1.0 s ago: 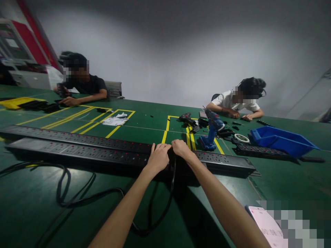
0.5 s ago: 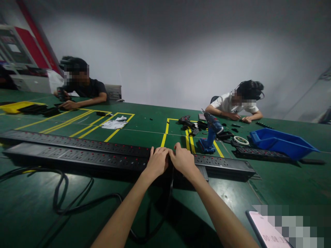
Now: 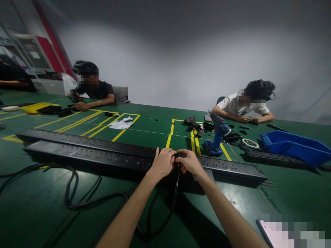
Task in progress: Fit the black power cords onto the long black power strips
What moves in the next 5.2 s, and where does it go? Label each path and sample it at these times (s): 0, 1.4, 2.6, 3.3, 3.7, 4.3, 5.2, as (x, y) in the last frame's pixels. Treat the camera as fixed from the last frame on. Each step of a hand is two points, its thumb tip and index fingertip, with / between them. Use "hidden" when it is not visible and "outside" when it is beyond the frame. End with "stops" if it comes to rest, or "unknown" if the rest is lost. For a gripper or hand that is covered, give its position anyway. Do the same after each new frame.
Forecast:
black power cord with plug: (177, 185) (177, 185) (179, 183) (184, 181) (185, 210) (189, 212) (189, 212)
long black power strip: (137, 151) (137, 151) (137, 151) (137, 151) (137, 151) (133, 151) (129, 148)
right hand: (177, 160)/(177, 151) (179, 157)/(177, 150) (177, 155)/(179, 154) (181, 146)/(181, 138) (173, 186)/(169, 176) (217, 152)/(219, 159) (209, 152)/(211, 159)

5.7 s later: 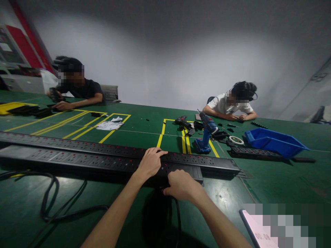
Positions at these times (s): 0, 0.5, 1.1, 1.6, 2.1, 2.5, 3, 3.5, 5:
black power cord with plug: (178, 209) (170, 183) (169, 183) (162, 184) (164, 183) (165, 185) (165, 184) (163, 187) (176, 212)
right hand: (168, 189)/(172, 184) (172, 149)/(174, 149) (170, 151)/(172, 151) (167, 150)/(168, 153) (165, 149)/(165, 149) (167, 151)/(168, 151) (178, 140)/(173, 144) (166, 157)/(169, 149) (166, 193)/(161, 188)

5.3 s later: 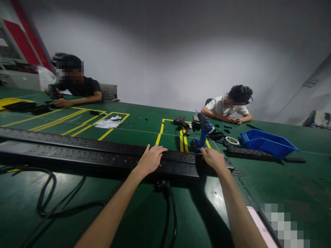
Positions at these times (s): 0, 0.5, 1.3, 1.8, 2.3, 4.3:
black power cord with plug: (174, 207) (174, 207) (174, 207) (171, 210) (167, 179) hidden
left hand: (162, 153)/(167, 150) (159, 151)/(164, 151) (155, 155)/(166, 150) stops
right hand: (200, 148)/(202, 154) (200, 149)/(200, 156) (173, 167)/(177, 172) (162, 192)/(162, 178) (168, 148)/(167, 148) unknown

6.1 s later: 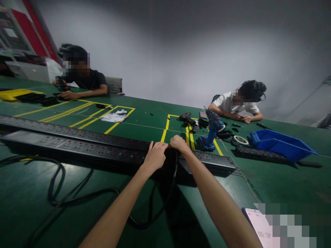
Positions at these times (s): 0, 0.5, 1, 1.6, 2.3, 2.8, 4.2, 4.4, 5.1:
black power cord with plug: hidden (179, 179) (178, 178) (175, 177) (170, 180) hidden (170, 179) (170, 177) (182, 202)
left hand: (161, 153)/(169, 147) (163, 151)/(171, 146) (171, 151)/(173, 146) (165, 148)/(172, 146) (163, 151)/(170, 147) (164, 149)/(170, 148) (168, 150)/(172, 149) stops

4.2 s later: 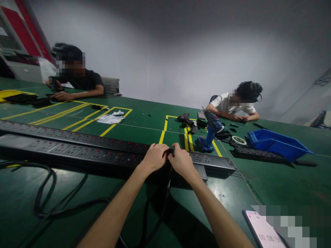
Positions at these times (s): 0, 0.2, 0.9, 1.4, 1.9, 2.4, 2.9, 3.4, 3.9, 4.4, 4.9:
black power cord with plug: (169, 182) (169, 179) (182, 207) (180, 205) (180, 205) (180, 205) (185, 197) (178, 180) (172, 181) stops
right hand: (172, 153)/(174, 147) (172, 151)/(172, 147) (169, 168)/(166, 162) (202, 148)/(203, 155) (195, 148)/(195, 154) (188, 154)/(191, 156) (173, 173)/(173, 162) (176, 149)/(176, 150) (174, 150)/(175, 149) (171, 144)/(171, 146) (173, 143)/(172, 143)

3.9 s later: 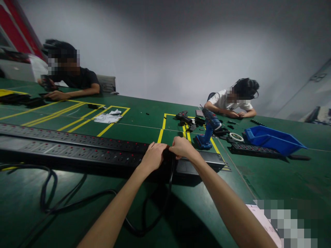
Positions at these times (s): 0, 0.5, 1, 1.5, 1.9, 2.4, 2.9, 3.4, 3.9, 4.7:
black power cord with plug: (171, 179) (172, 177) (171, 179) (169, 178) (170, 176) (191, 176) (185, 175) (187, 178) (182, 176) (182, 178)
left hand: (161, 152)/(169, 148) (161, 151)/(168, 149) (161, 152)/(168, 149) (167, 152)/(170, 150) (167, 152)/(171, 149) (168, 152)/(174, 148) (172, 152)/(179, 148) (171, 152)/(178, 148) (170, 153)/(177, 149) (170, 152)/(176, 150)
right hand: (172, 148)/(174, 148) (170, 143)/(170, 144) (171, 141)/(171, 142) (172, 151)/(171, 148) (176, 143)/(175, 141) (188, 145)/(187, 146) (182, 148)/(184, 151) (182, 151)/(185, 155) (180, 146)/(183, 147) (178, 143)/(180, 143)

